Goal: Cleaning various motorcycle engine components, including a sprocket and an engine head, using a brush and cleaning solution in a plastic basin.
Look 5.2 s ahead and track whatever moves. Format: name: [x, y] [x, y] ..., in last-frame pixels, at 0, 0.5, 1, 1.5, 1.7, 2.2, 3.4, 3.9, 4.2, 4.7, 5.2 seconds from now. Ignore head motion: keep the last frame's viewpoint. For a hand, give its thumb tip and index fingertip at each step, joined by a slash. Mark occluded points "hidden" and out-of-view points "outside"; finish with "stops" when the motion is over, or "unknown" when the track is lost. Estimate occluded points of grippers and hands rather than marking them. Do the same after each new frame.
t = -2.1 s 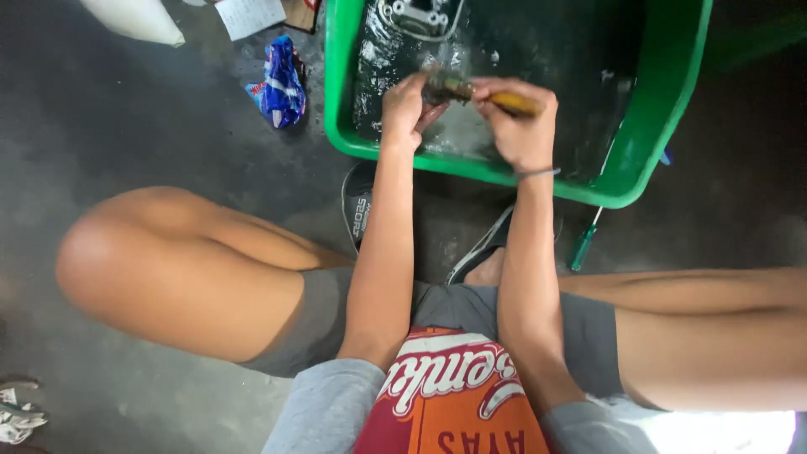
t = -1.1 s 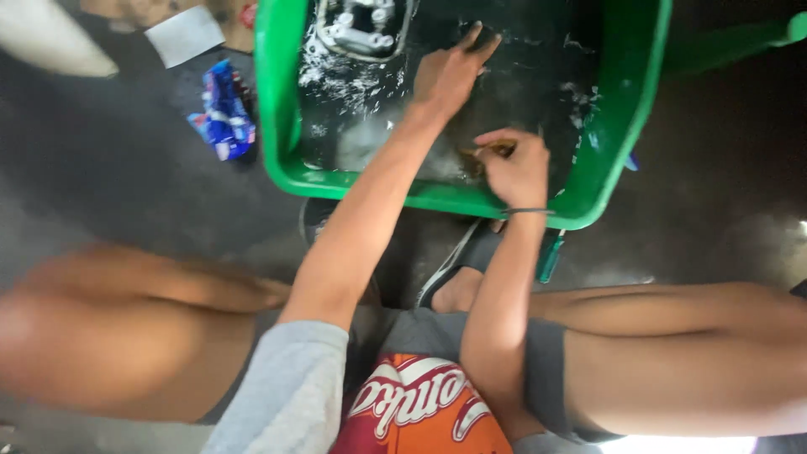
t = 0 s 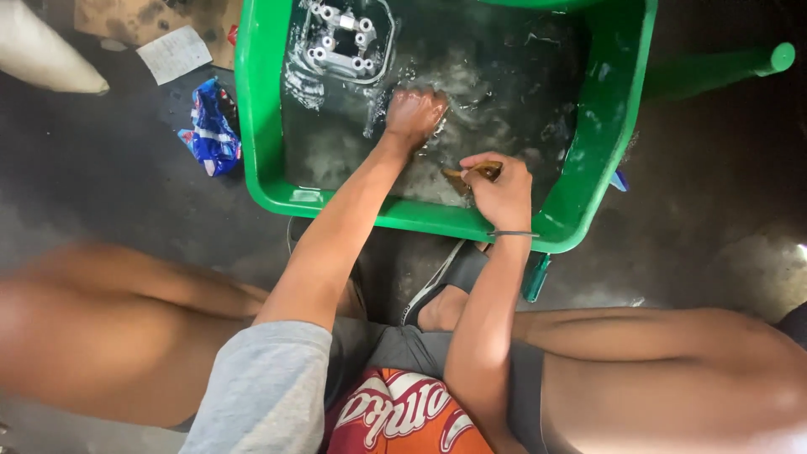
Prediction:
wooden-handled paintbrush: [472, 175] [459, 170] [454, 158] [445, 165] [446, 168] [442, 170] [449, 170] [455, 169] [459, 175] [451, 183] [451, 179]
small metal gear: hidden hidden hidden [379, 179] [372, 174] [387, 138] [400, 133] [400, 133] [405, 139] [416, 142] [416, 133]
thin metal shaft: hidden hidden hidden [415, 143] [402, 144] [403, 157] [416, 144] [422, 146] [427, 144] [409, 135] hidden
left hand: [436, 105]/[434, 104] [425, 88]/[421, 81] [409, 121]/[404, 123] [406, 134]/[405, 131] [373, 109]/[397, 126] [395, 146]/[386, 115] [393, 125]/[408, 111] [401, 147]/[408, 107] [412, 165]/[415, 111] [412, 175]/[418, 125] [420, 163]/[414, 110]
right hand: [469, 175]/[459, 167] [450, 168]/[444, 163] [445, 151]/[432, 139] [413, 153]/[416, 148] [412, 154]/[417, 149] [411, 163]/[411, 154] [424, 153]/[423, 143] [425, 152]/[425, 144] [428, 151]/[431, 143] [425, 150]/[428, 142] [428, 146]/[427, 132]

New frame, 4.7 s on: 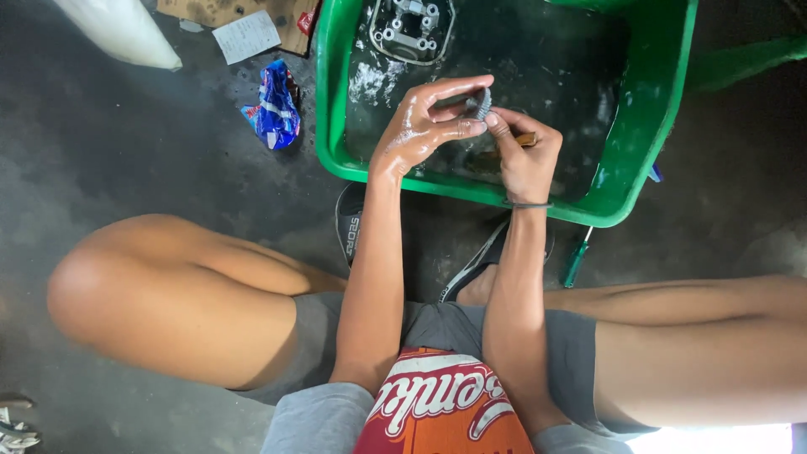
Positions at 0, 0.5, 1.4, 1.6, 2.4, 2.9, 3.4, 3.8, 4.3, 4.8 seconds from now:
small metal gear: [483, 103] [481, 97] [482, 96] [477, 95] [463, 107] [483, 106] [485, 107] [468, 110] [452, 108] [437, 108]
thin metal shaft: [472, 102] hidden hidden hidden [475, 116] [496, 114] [497, 113] [479, 116] [468, 115] [476, 109]
left hand: [484, 127]/[491, 83] [489, 120]/[485, 72] [473, 88]/[475, 73] [467, 82]/[469, 74] [451, 74]/[457, 83] [422, 128]/[416, 123] [443, 81]/[448, 86] [460, 116]/[469, 78] [446, 88]/[466, 88] [426, 74]/[459, 101]
right hand: [487, 116]/[488, 110] [489, 112]/[487, 101] [490, 107]/[484, 107] [484, 107]/[481, 108] [480, 119]/[480, 117] [497, 119]/[499, 115] [504, 119]/[501, 117] [485, 119]/[484, 121] [479, 119]/[481, 121] [489, 117]/[489, 115]

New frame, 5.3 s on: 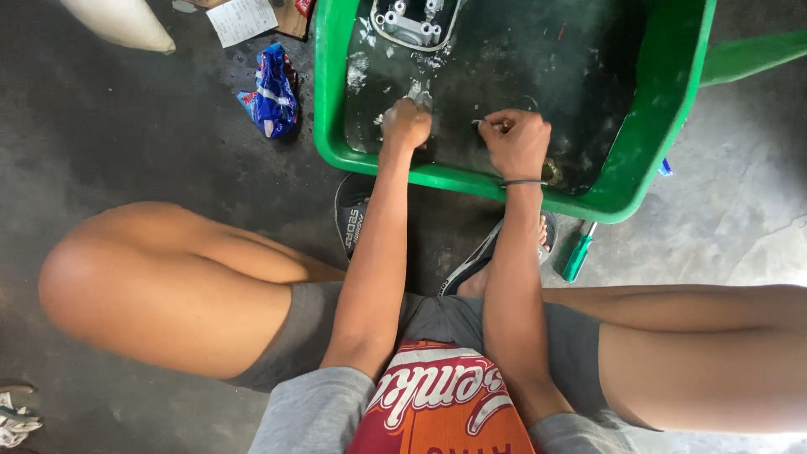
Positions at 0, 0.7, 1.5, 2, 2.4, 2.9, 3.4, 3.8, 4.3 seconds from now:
wooden-handled paintbrush: [507, 127] [537, 130] [512, 116] [488, 113] [494, 103] [498, 95] [507, 108] [485, 105] [485, 110]
small metal gear: [438, 90] [435, 83] [438, 97] [437, 100] [435, 102] stops
left hand: [423, 104]/[418, 120] [427, 61]/[442, 70] [439, 81]/[444, 87] [438, 87]/[445, 83] [435, 88]/[440, 85] [430, 88]/[438, 86] [419, 89]/[427, 90] [422, 88]/[430, 91] [424, 84]/[430, 89]
right hand: [487, 127]/[489, 122] [524, 137]/[520, 118] [474, 111]/[477, 93] [460, 114]/[460, 98] [462, 107]/[463, 92] [466, 86]/[475, 72] [476, 115]/[484, 100] [455, 110]/[457, 95] [458, 108]/[460, 96]

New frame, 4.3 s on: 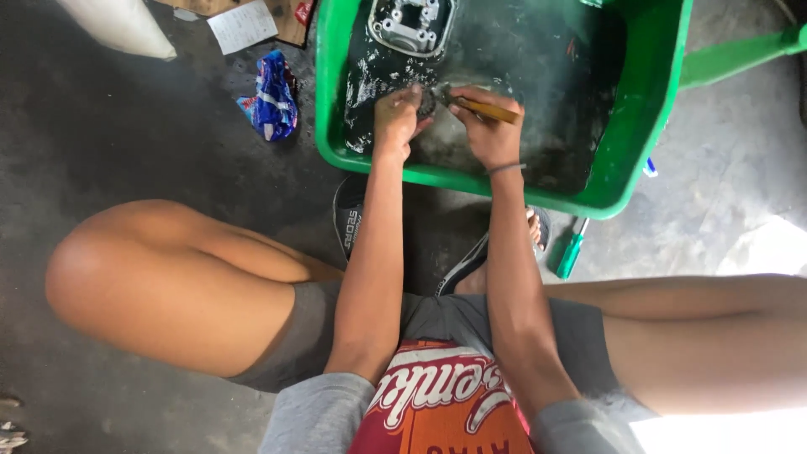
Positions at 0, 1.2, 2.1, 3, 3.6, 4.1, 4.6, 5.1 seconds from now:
wooden-handled paintbrush: [477, 107] [477, 100] [502, 104] [559, 132] [553, 106] [564, 107] [573, 122] [574, 119]
left hand: [417, 85]/[423, 91] [414, 85]/[417, 86] [417, 94]/[418, 96] [420, 141]/[419, 125] [409, 124]/[402, 106] [403, 129]/[391, 110] [401, 118]/[372, 86] [406, 116]/[384, 103]
right hand: [451, 106]/[453, 94] [450, 97]/[452, 81] [476, 94]/[490, 75] [536, 109]/[556, 100] [526, 85]/[543, 76] [537, 87]/[555, 77] [544, 104]/[560, 93] [541, 103]/[557, 91]

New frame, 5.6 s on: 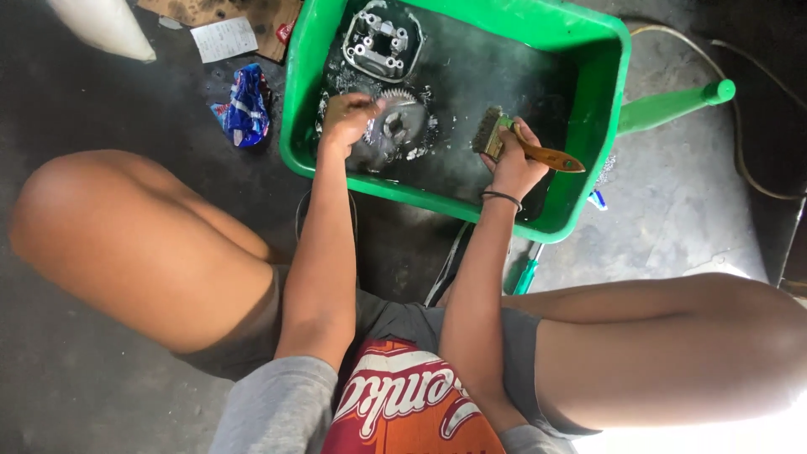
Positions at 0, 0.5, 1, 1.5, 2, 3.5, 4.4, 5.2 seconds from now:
wooden-handled paintbrush: [528, 149] [525, 147] [524, 149] [521, 149] [518, 149] [483, 138] [490, 134] [504, 136]
large toothed metal gear: [396, 121] [419, 104] [394, 121] [395, 123] [401, 123] [433, 68] [444, 73] [470, 73]
left hand: [385, 99]/[376, 101] [389, 89]/[392, 87] [364, 69]/[423, 73] [368, 70]/[422, 85] [381, 67]/[426, 86] [369, 43]/[398, 33] [390, 53]/[404, 51] [457, 78]/[446, 31]
right hand: [500, 130]/[516, 122] [497, 131]/[513, 120] [500, 133]/[509, 123] [495, 132]/[506, 121] [492, 132]/[501, 124] [429, 117]/[454, 91] [444, 115]/[457, 93] [482, 106]/[473, 104]

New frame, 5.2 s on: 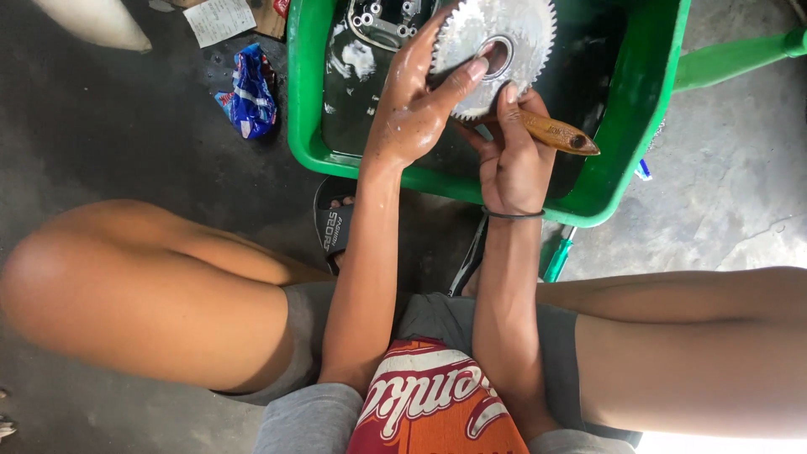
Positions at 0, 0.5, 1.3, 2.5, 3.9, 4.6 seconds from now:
wooden-handled paintbrush: [536, 127] [535, 127] [539, 129] [534, 127] [501, 132] [490, 131]
large toothed metal gear: [493, 54] [483, 57] [473, 62] [481, 67] [396, 96] [395, 105]
left hand: [478, 63]/[463, 3] [463, 31]/[447, 73] [454, 46]/outside [474, 62]/[467, 16] [359, 63]/[399, 64] [360, 76]/[386, 80]
right hand: [508, 93]/[497, 90] [501, 95]/[494, 97] [500, 95]/[501, 121] [500, 97]/[489, 99] [479, 135]/[470, 132] [471, 136]/[461, 132]

